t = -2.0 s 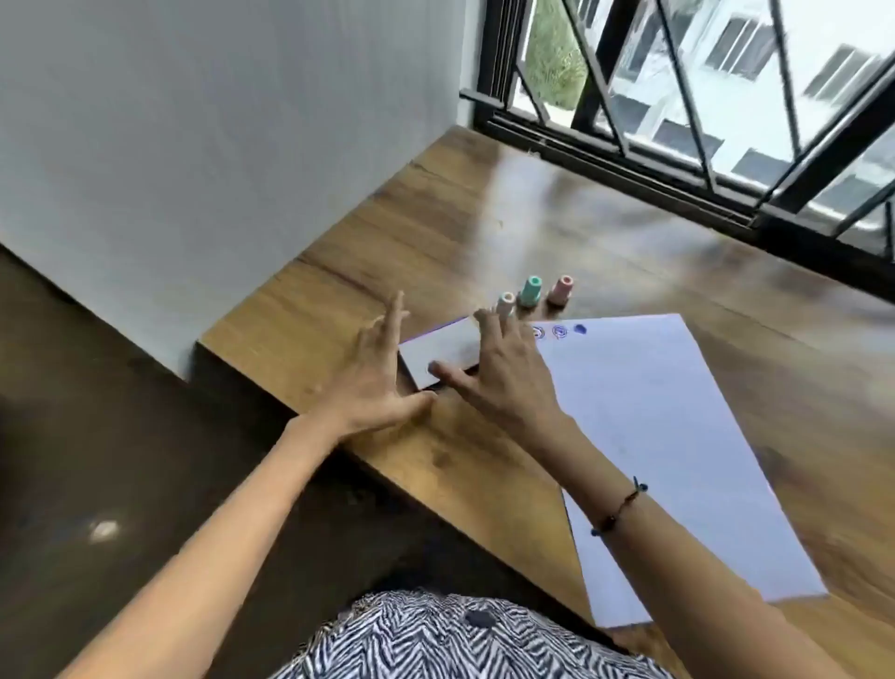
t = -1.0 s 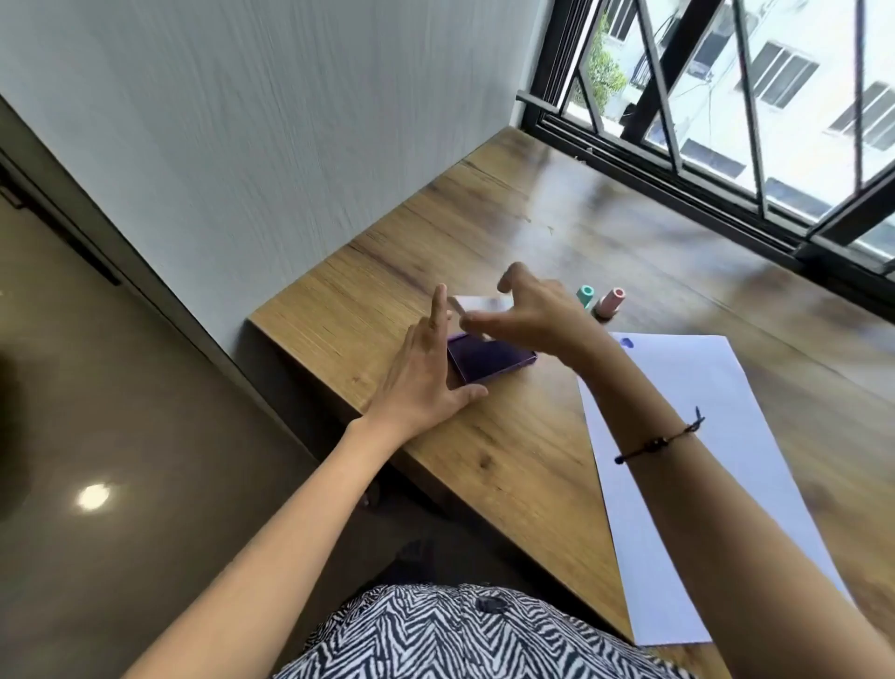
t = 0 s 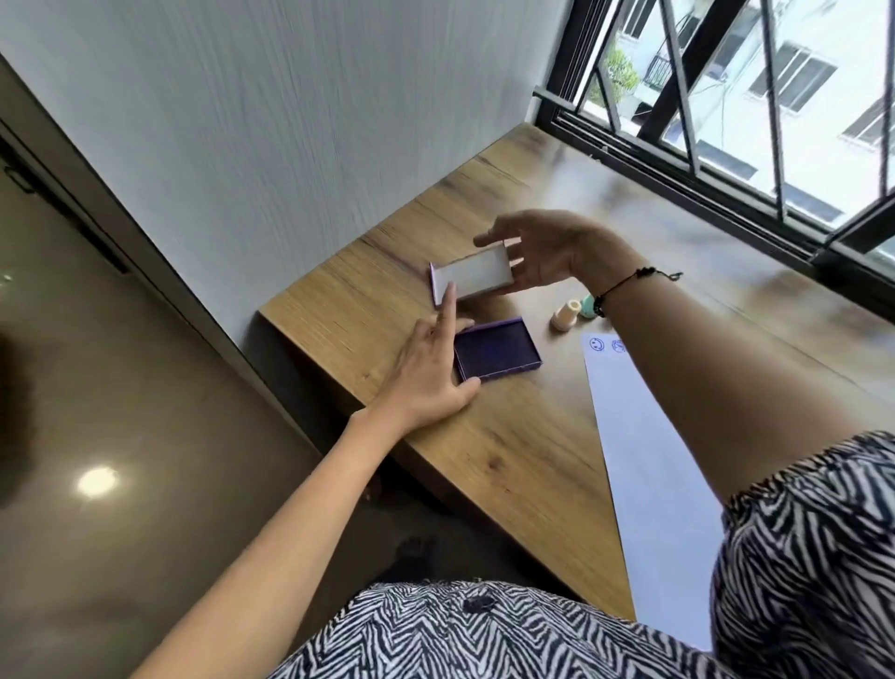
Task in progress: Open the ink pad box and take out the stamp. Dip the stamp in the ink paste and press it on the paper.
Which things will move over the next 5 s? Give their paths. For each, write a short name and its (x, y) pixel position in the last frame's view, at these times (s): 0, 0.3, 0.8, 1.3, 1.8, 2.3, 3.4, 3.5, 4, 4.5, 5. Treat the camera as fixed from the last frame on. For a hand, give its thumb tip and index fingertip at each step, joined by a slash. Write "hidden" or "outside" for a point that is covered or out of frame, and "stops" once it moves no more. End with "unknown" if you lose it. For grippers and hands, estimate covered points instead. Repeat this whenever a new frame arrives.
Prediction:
cream stamp: (566, 315) (566, 315) (557, 318) (533, 328) (509, 321) (500, 342) (497, 346) (506, 334) (680, 338) (668, 345) (667, 345)
cream stamp cap: (561, 325) (561, 325) (555, 324) (529, 333) (501, 325) (449, 324) (455, 327) (460, 326) (663, 387) stops
left hand: (482, 378)/(452, 278) (486, 383)/(461, 282) (502, 325)/(510, 306) (520, 328)/(526, 327) (497, 324)/(503, 327) (458, 328)/(455, 322) (458, 330)/(454, 320) (463, 332)/(458, 319) (657, 393)/(646, 373) stops
right hand: (485, 242)/(475, 247) (524, 245)/(519, 240) (572, 311)/(573, 307) (539, 329)/(532, 326) (519, 316)/(506, 310) (503, 326)/(501, 330) (499, 333)/(499, 331) (509, 324)/(507, 320) (692, 328)/(685, 324) (678, 333)/(673, 332) (683, 332)/(671, 333)

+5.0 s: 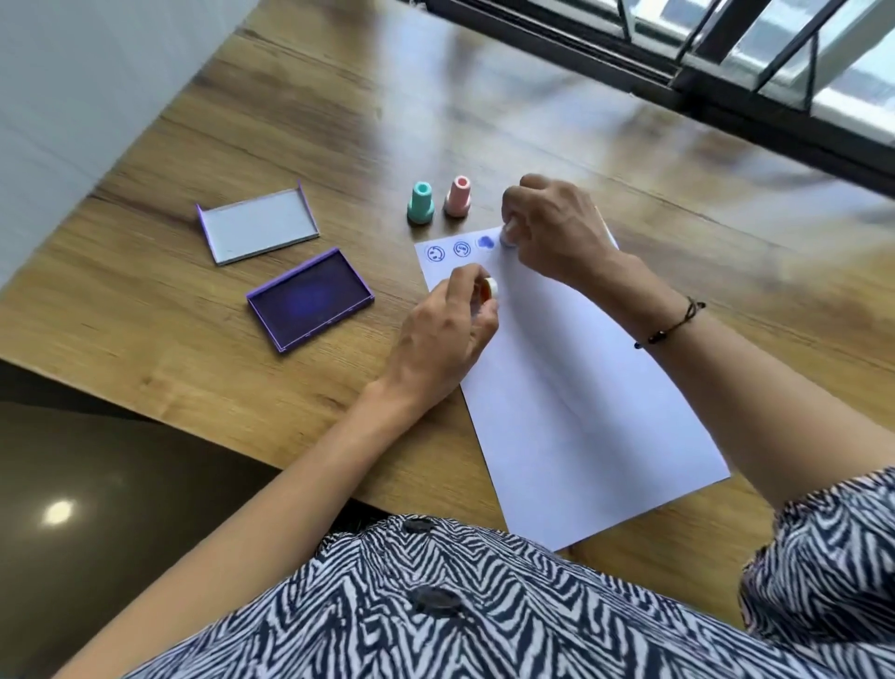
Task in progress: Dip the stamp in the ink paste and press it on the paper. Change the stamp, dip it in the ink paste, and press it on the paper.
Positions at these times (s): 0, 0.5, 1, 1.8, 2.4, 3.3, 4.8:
cream stamp: (510, 234) (511, 234) (538, 192) (476, 240) (427, 230) (400, 234) (400, 234)
teal stamp: (421, 202) (421, 202) (421, 202) (421, 202) (421, 202) (413, 184) (303, 295)
cream stamp cap: (491, 287) (490, 288) (490, 282) (461, 248) (420, 235) (400, 248) (400, 248)
teal stamp cap: (420, 217) (420, 217) (420, 217) (420, 217) (420, 217) (409, 194) (233, 291)
left hand: (492, 295)/(484, 274) (493, 294)/(483, 272) (494, 289)/(484, 268) (468, 252)/(477, 242) (407, 235)/(408, 226) (356, 215)/(361, 205) (239, 292)/(230, 289)
right hand: (523, 214)/(515, 216) (519, 215)/(509, 219) (540, 185)/(536, 180) (479, 239)/(480, 230) (443, 212)/(434, 210) (416, 174)/(417, 166) (310, 282)/(304, 287)

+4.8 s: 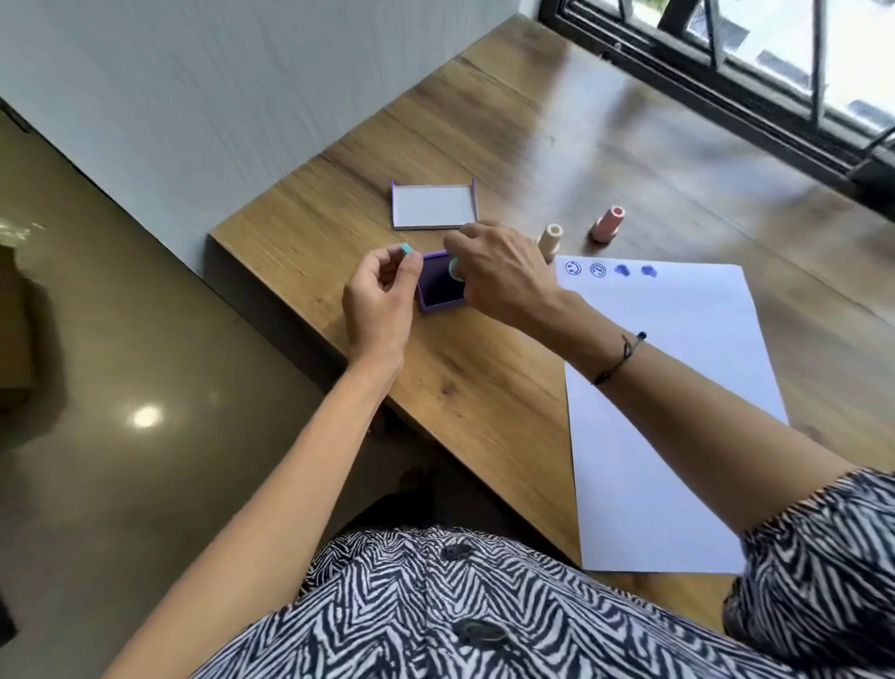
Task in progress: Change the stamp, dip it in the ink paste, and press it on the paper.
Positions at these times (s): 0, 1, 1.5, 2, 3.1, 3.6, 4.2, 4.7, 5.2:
teal stamp: (457, 267) (701, 259) (675, 293) (662, 295) (660, 294) (720, 295) (719, 303) (554, 264) (446, 268)
teal stamp cap: (406, 249) (664, 305) (651, 343) (650, 344) (651, 343) (651, 343) (650, 344) (458, 267) (403, 254)
left hand: (413, 250)/(407, 246) (670, 309)/(656, 290) (657, 350)/(642, 325) (655, 351)/(640, 326) (657, 350)/(643, 324) (661, 350)/(645, 327) (661, 349)/(645, 327) (462, 273)/(456, 256) (409, 259)/(411, 258)
right hand: (465, 259)/(459, 262) (706, 254)/(702, 244) (686, 288)/(680, 282) (669, 286)/(672, 282) (664, 287)/(664, 281) (726, 287)/(716, 281) (724, 295)/(716, 288) (552, 255)/(547, 249) (451, 264)/(452, 262)

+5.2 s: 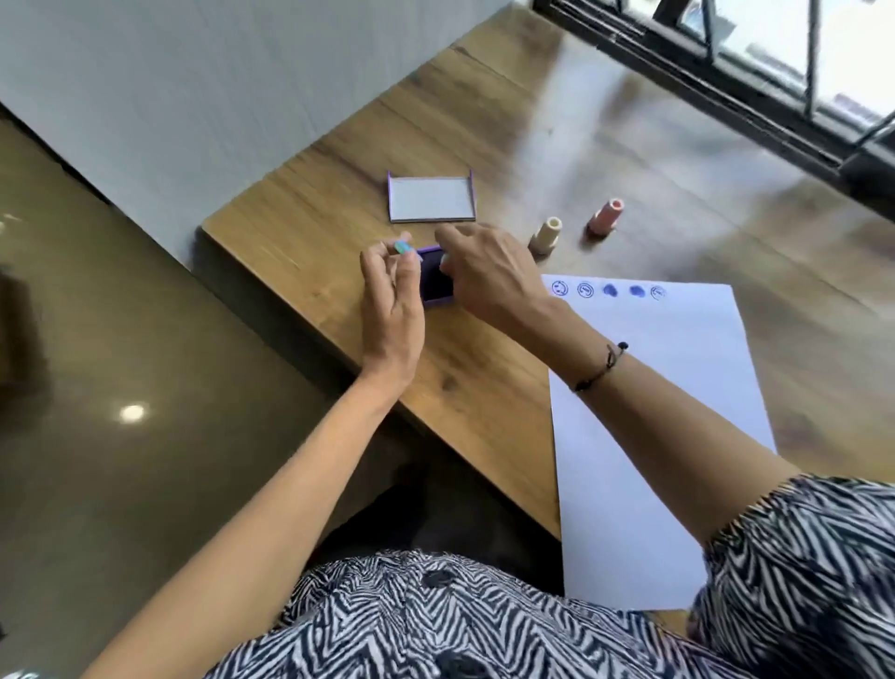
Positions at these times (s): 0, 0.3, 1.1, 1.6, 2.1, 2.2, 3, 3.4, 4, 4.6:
teal stamp: (446, 262) (448, 262) (445, 262) (446, 264) (695, 285) (705, 282) (687, 287) (685, 289) (686, 288) (852, 252)
teal stamp cap: (403, 248) (403, 248) (407, 250) (406, 249) (670, 324) (682, 334) (674, 335) stops
left hand: (409, 253)/(410, 251) (408, 254)/(411, 255) (413, 253)/(415, 247) (410, 251)/(411, 243) (681, 329)/(672, 309) (692, 337)/(681, 324) (685, 335)/(674, 318) (685, 338)/(674, 319) (688, 337)/(677, 314) (690, 340)/(676, 325)
right hand: (450, 257)/(452, 256) (451, 258)/(454, 258) (448, 255)/(452, 254) (447, 258)/(452, 256) (699, 283)/(691, 278) (710, 280)/(705, 272) (693, 285)/(691, 279) (687, 287)/(689, 282) (692, 283)/(688, 275) (864, 245)/(853, 240)

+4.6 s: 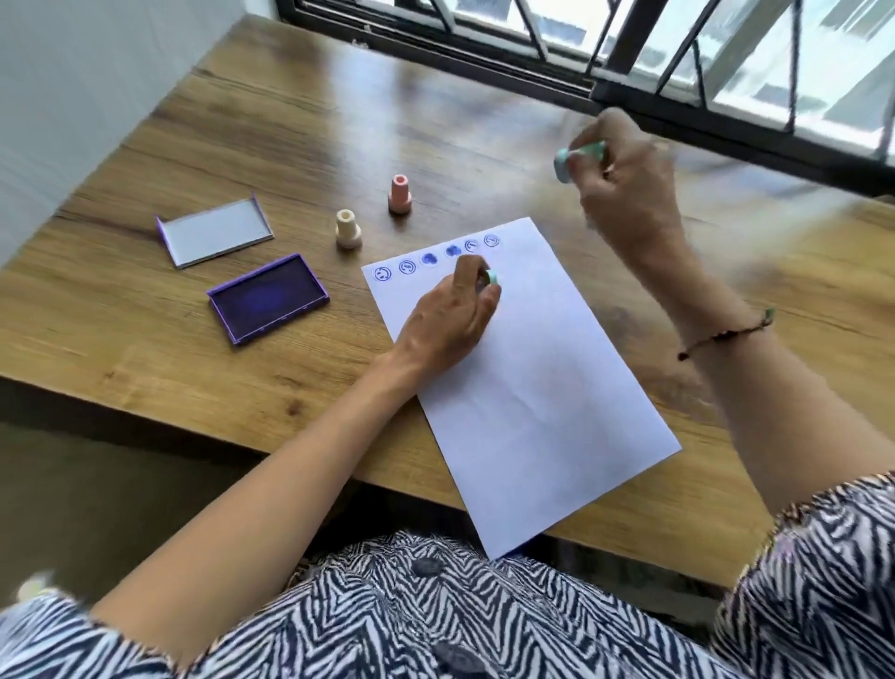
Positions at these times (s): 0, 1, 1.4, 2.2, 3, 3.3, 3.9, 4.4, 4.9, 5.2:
teal stamp: (576, 160) (433, 263) (390, 253) (396, 217) stops
pink stamp: (400, 193) (400, 193) (400, 193) (393, 196) (265, 273) (253, 259) (262, 293) stops
teal stamp cap: (491, 277) (418, 265) (379, 258) (396, 231) stops
pink stamp cap: (400, 207) (400, 207) (400, 207) hidden (268, 274) (212, 290) (208, 273) (213, 273) stops
left hand: (496, 278)/(485, 270) (415, 275)/(412, 265) (375, 257)/(379, 260) (363, 263)/(378, 259) (248, 275)/(262, 280) (189, 284)/(199, 295) (188, 279)/(199, 275) (193, 283)/(203, 278) stops
right hand: (580, 152)/(575, 150) (430, 255)/(424, 262) (387, 243)/(385, 252) (382, 172)/(409, 169) (265, 271)/(261, 274) (253, 247)/(239, 254) (254, 283)/(264, 284) (254, 280)/(266, 277) (254, 274)/(264, 270) (251, 277)/(271, 277)

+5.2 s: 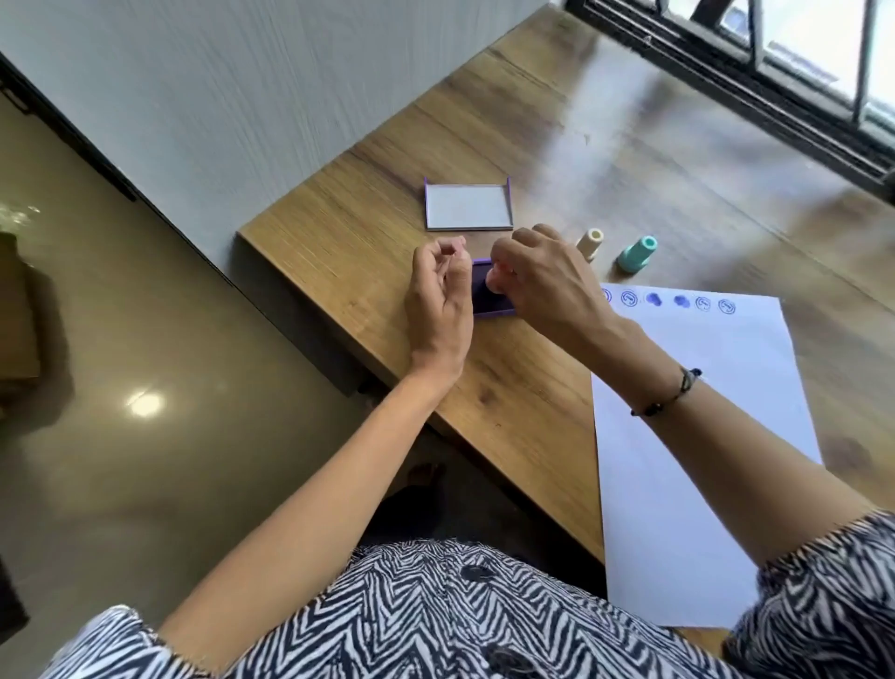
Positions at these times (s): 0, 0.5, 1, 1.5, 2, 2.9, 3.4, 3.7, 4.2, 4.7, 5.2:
pink stamp: (496, 279) (501, 278) (796, 312) (772, 303) (760, 305) (755, 302) (840, 309) (842, 320) (784, 314) (695, 294) (653, 202)
pink stamp cap: (459, 245) (458, 245) (783, 349) (760, 346) (759, 344) (758, 342) (756, 348) (757, 349) (741, 300) (678, 292) (644, 210)
left hand: (458, 250)/(462, 252) (460, 251)/(460, 250) (768, 352)/(763, 332) (750, 349)/(737, 332) (750, 349)/(738, 332) (749, 345)/(736, 328) (752, 347)/(737, 332) (753, 347)/(740, 331) (732, 297)/(737, 297) (663, 285)/(670, 283) (572, 252)/(571, 237)
right hand: (494, 264)/(507, 269) (496, 262)/(503, 260) (800, 302)/(794, 293) (779, 294)/(759, 291) (774, 289)/(755, 289) (772, 295)/(749, 296) (841, 310)/(821, 298) (819, 318)/(820, 307) (750, 300)/(767, 297) (677, 284)/(694, 283) (656, 200)/(645, 188)

